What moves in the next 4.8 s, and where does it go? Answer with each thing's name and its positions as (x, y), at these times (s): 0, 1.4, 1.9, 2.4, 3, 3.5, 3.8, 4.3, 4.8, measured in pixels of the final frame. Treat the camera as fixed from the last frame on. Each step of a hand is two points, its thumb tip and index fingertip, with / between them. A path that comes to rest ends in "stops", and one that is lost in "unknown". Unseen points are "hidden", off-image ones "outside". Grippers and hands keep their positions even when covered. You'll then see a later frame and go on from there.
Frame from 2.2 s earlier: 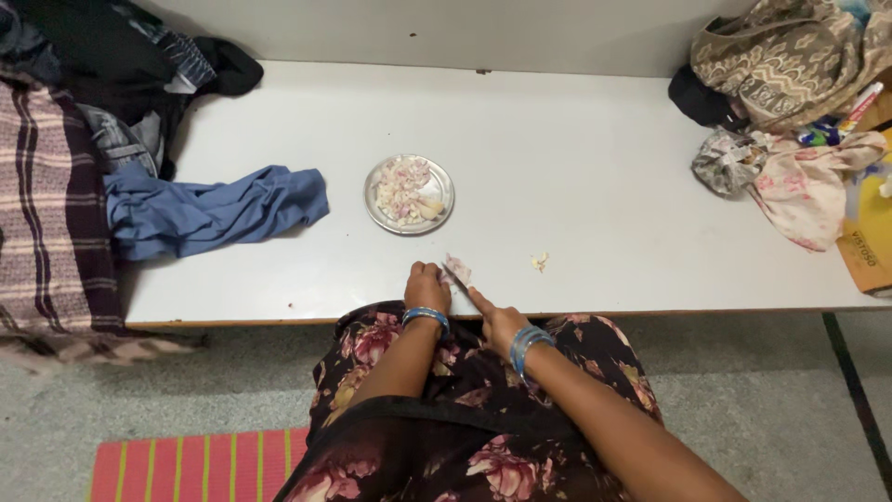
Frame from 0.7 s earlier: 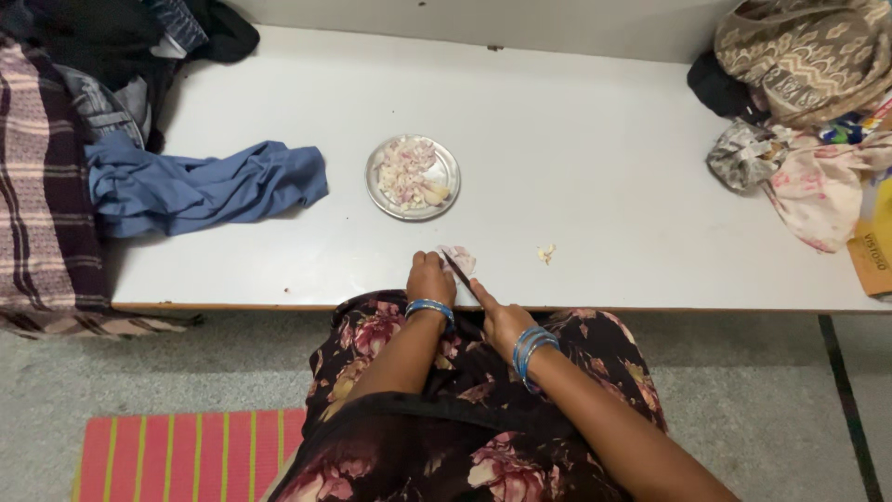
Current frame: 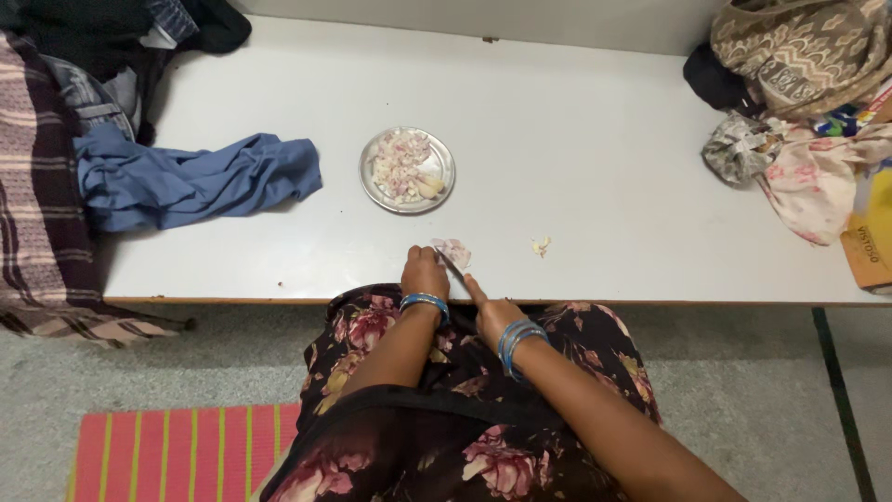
knife with pink handle: (472, 286) (474, 297) (473, 298) (471, 298) (490, 301) (514, 295) stops
pink onion, chopped into bits: (447, 252) (446, 254) (445, 257) (445, 256) (446, 253) (436, 239) (430, 229) (420, 214) (407, 152)
left hand: (438, 264)/(434, 255) (437, 263)/(433, 262) (433, 264)/(431, 265) (432, 262)/(430, 265) (424, 260)/(425, 259) (479, 273)/(449, 243) (455, 261)/(454, 238) (429, 232)/(423, 228) (410, 162)/(411, 159)
right hand: (485, 313)/(469, 270) (489, 330)/(472, 286) (493, 330)/(472, 290) (483, 328)/(468, 284) (508, 324)/(493, 290) (517, 301)/(512, 267) stops

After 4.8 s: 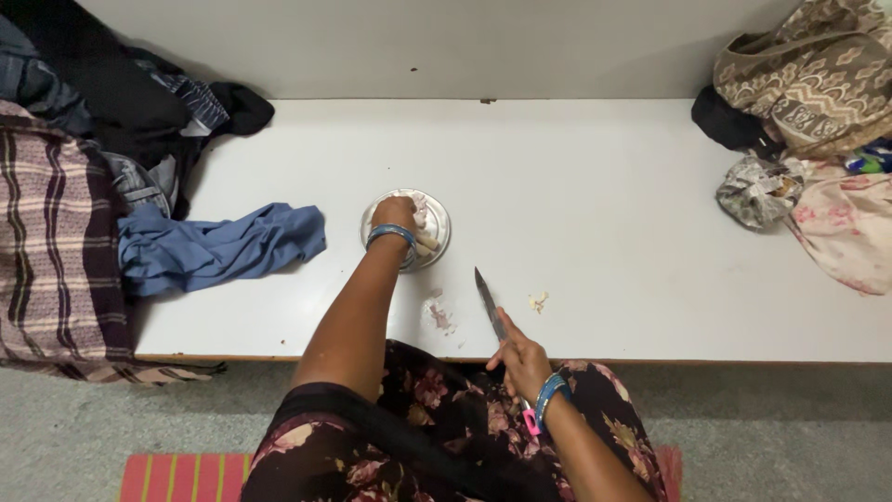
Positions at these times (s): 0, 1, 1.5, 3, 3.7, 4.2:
left hand: (409, 211)/(411, 208) (456, 324)/(450, 305) (449, 325)/(451, 305) (410, 245)/(418, 245) (425, 314)/(423, 305) (430, 316)/(439, 302)

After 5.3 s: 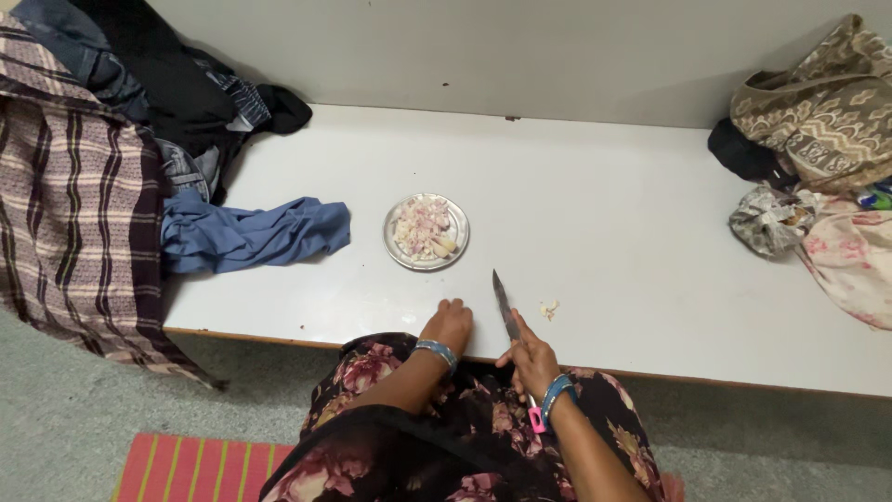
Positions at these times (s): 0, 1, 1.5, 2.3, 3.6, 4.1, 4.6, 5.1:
left hand: (462, 325)/(465, 321) (408, 232)/(411, 222) (397, 264)/(408, 256) (416, 228)/(420, 225) (449, 302)/(446, 298) (450, 302)/(447, 298) (466, 294)/(462, 286) (466, 293)/(464, 289)
right hand: (516, 343)/(517, 310) (518, 341)/(520, 309) (517, 343)/(517, 307) (517, 342)/(517, 308) (517, 346)/(513, 309) (509, 344)/(505, 309) (505, 349)/(497, 309) (505, 352)/(497, 309)

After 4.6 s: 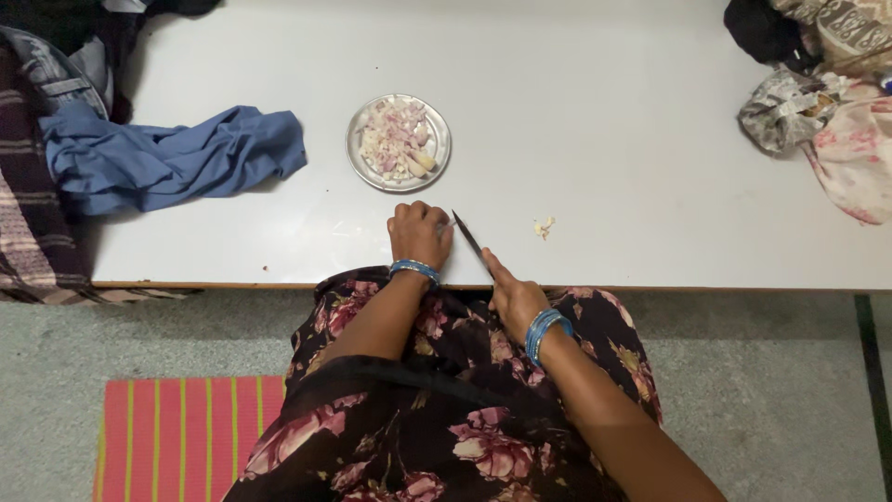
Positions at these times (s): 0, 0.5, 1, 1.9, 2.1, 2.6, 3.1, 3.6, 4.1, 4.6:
knife with pink handle: (492, 265) (491, 266) (488, 269) (485, 274) (476, 277) (493, 270) (501, 260) stops
small purple onion piece: (450, 223) (453, 225) (452, 227) (432, 232) (435, 234) (433, 232) hidden hidden hidden hidden
left hand: (450, 230)/(445, 221) (449, 229)/(446, 224) (450, 231)/(446, 225) (429, 234)/(427, 234) (428, 237)/(427, 237) (433, 240)/(423, 231) (452, 235)/(450, 218) (397, 167)/(397, 163) (456, 243)/(443, 236) (457, 258)/(455, 248)
right hand: (498, 289)/(487, 246) (496, 291)/(486, 245) (496, 295)/(485, 255) (492, 289)/(482, 253) (487, 302)/(467, 262) (501, 283)/(494, 246) (507, 271)/(503, 236) stops

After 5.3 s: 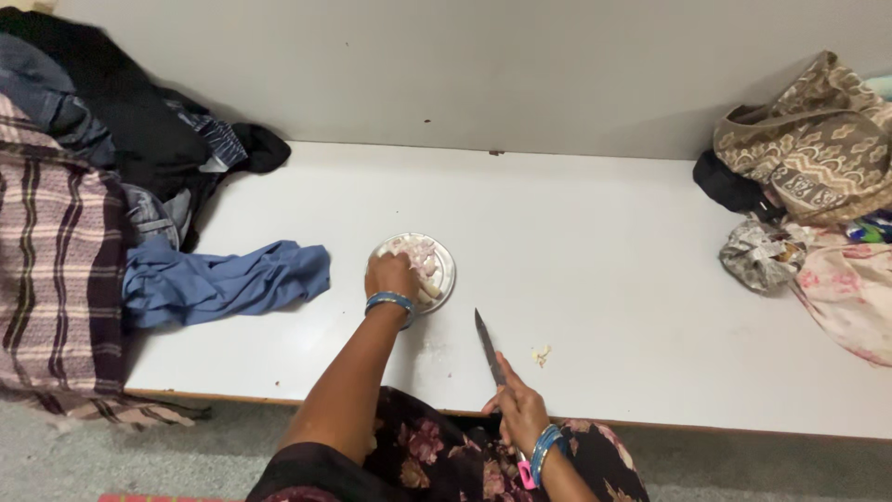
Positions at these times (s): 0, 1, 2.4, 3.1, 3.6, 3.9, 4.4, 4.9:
knife with pink handle: (499, 376) (498, 369) (470, 403) (470, 405) (495, 395) (497, 389) (499, 384) (502, 381)
small pale garlic piece: hidden (438, 315) (437, 359) (443, 360) (439, 344) hidden hidden hidden
left hand: (409, 268)/(406, 266) (440, 318)/(433, 308) (438, 361)/(432, 361) (437, 361)/(434, 360) (448, 374)/(434, 338) (441, 359)/(441, 343) (407, 287)/(412, 277) (373, 308)/(375, 304)
right hand: (503, 387)/(502, 353) (502, 383)/(501, 350) (480, 427)/(465, 383) (474, 419)/(459, 378) (496, 407)/(491, 368) (501, 401)/(498, 365) (503, 395)/(503, 359) (506, 392)/(504, 356)

